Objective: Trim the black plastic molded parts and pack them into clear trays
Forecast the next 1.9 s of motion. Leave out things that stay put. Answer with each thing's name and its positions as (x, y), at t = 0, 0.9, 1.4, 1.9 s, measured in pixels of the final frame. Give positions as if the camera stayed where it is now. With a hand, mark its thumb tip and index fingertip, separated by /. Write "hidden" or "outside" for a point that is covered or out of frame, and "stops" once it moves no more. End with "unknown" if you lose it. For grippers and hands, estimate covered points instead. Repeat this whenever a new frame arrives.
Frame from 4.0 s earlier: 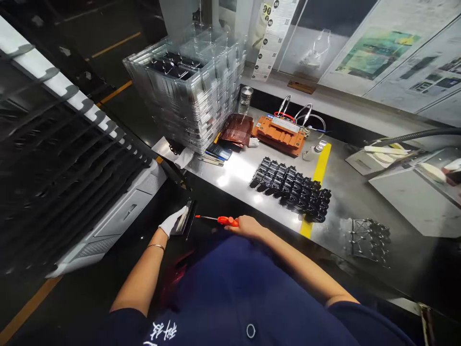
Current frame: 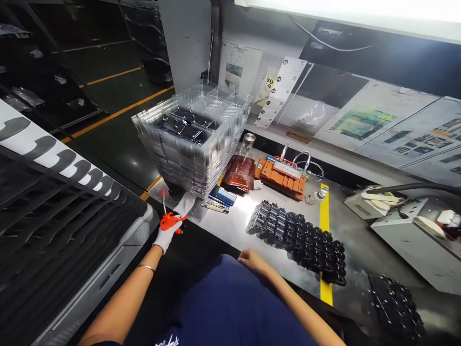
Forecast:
right hand: (239, 261)/(240, 265) (231, 207)/(230, 216) (229, 198)/(228, 194) (244, 144)/(254, 140)

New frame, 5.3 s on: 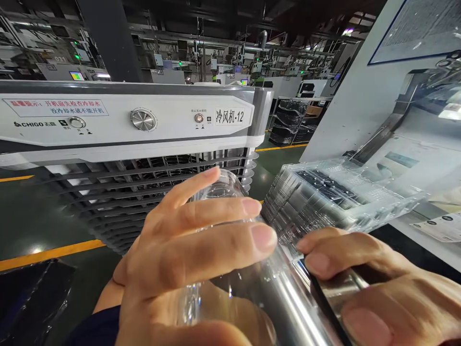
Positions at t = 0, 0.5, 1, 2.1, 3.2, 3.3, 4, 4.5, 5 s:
clear glass water bottle: hidden hidden (236, 256) (420, 303) (404, 258) stops
round steel bottle lid: hidden hidden (257, 231) (417, 281) (425, 252) stops

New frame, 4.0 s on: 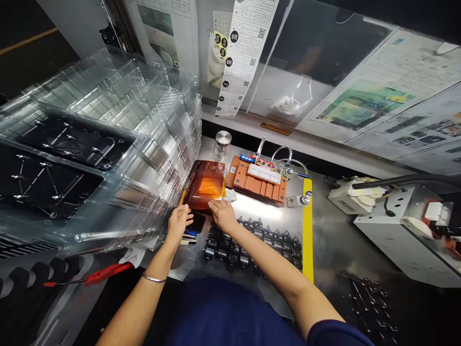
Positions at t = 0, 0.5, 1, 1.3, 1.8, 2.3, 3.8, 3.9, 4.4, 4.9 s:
amber film strip: hidden hidden hidden hidden hidden (201, 222) (288, 219) (298, 226) (292, 219) (281, 207)
left hand: (188, 205)/(187, 206) (204, 216)/(201, 213) (207, 220)/(204, 218) (205, 220)/(202, 217) (201, 223)/(202, 218) (202, 213)/(201, 217) (189, 203)/(190, 204) (204, 192)/(200, 189) (303, 177)/(305, 178) (300, 184)/(301, 187)
right hand: (211, 210)/(206, 204) (208, 220)/(206, 211) (197, 216)/(196, 215) (195, 217)/(193, 214) (196, 216)/(196, 217) (199, 218)/(199, 218) (316, 225)/(310, 226) (319, 231)/(311, 231) (318, 223)/(312, 224) (298, 209)/(292, 211)

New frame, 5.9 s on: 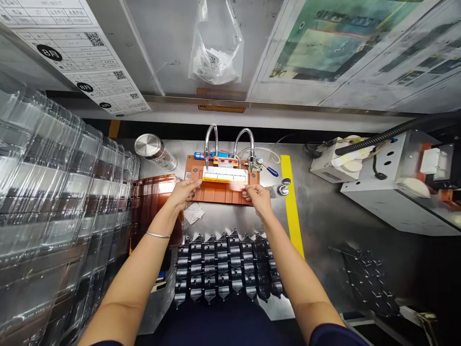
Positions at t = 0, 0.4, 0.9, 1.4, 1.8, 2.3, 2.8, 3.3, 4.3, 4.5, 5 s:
black plastic molded part: hidden hidden hidden (272, 263) (272, 263) (278, 268) (285, 273) (291, 278) (227, 182) stops
left hand: (204, 180)/(196, 187) (205, 178)/(199, 185) (204, 176)/(200, 180) (205, 176)/(200, 180) (194, 176)/(194, 178) (194, 179)/(194, 180) (194, 180)/(193, 179) (191, 218)/(186, 206) (220, 191)/(224, 186) (220, 191)/(224, 185) (210, 183)/(207, 175)
right hand: (243, 185)/(246, 188) (244, 184)/(246, 188) (245, 180)/(248, 185) (246, 180)/(249, 184) (254, 180)/(254, 186) (251, 186)/(255, 178) (250, 185)/(254, 177) (281, 276)/(279, 265) (263, 178)/(263, 171) (271, 173)/(271, 170) (262, 174)/(261, 167)

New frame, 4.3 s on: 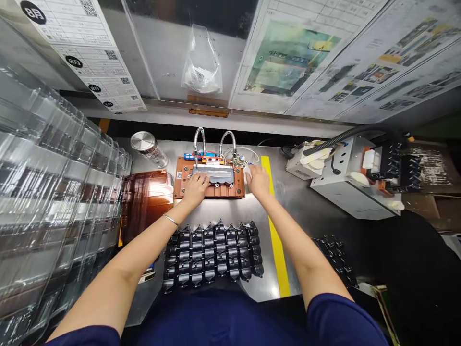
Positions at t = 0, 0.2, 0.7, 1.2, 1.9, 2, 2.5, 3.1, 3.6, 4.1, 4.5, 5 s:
black plastic molded part: (214, 176) (213, 176) (214, 175) (213, 218) outside hidden outside outside stops
amber film strip: hidden hidden hidden hidden hidden hidden hidden hidden (139, 241) (139, 243) (147, 233) (216, 209)
left hand: (208, 184)/(211, 180) (208, 184)/(212, 179) (199, 176)/(196, 170) (191, 230)/(192, 218) unknown
right hand: (245, 173)/(245, 167) (252, 169)/(253, 167) (244, 169)/(244, 164) (236, 218)/(231, 205) (251, 169)/(253, 168) (252, 165)/(252, 162) (248, 166)/(251, 166) (146, 240)/(145, 235) (138, 254)/(136, 241) (144, 247)/(137, 253) (153, 237)/(153, 242) (235, 214)/(235, 213)

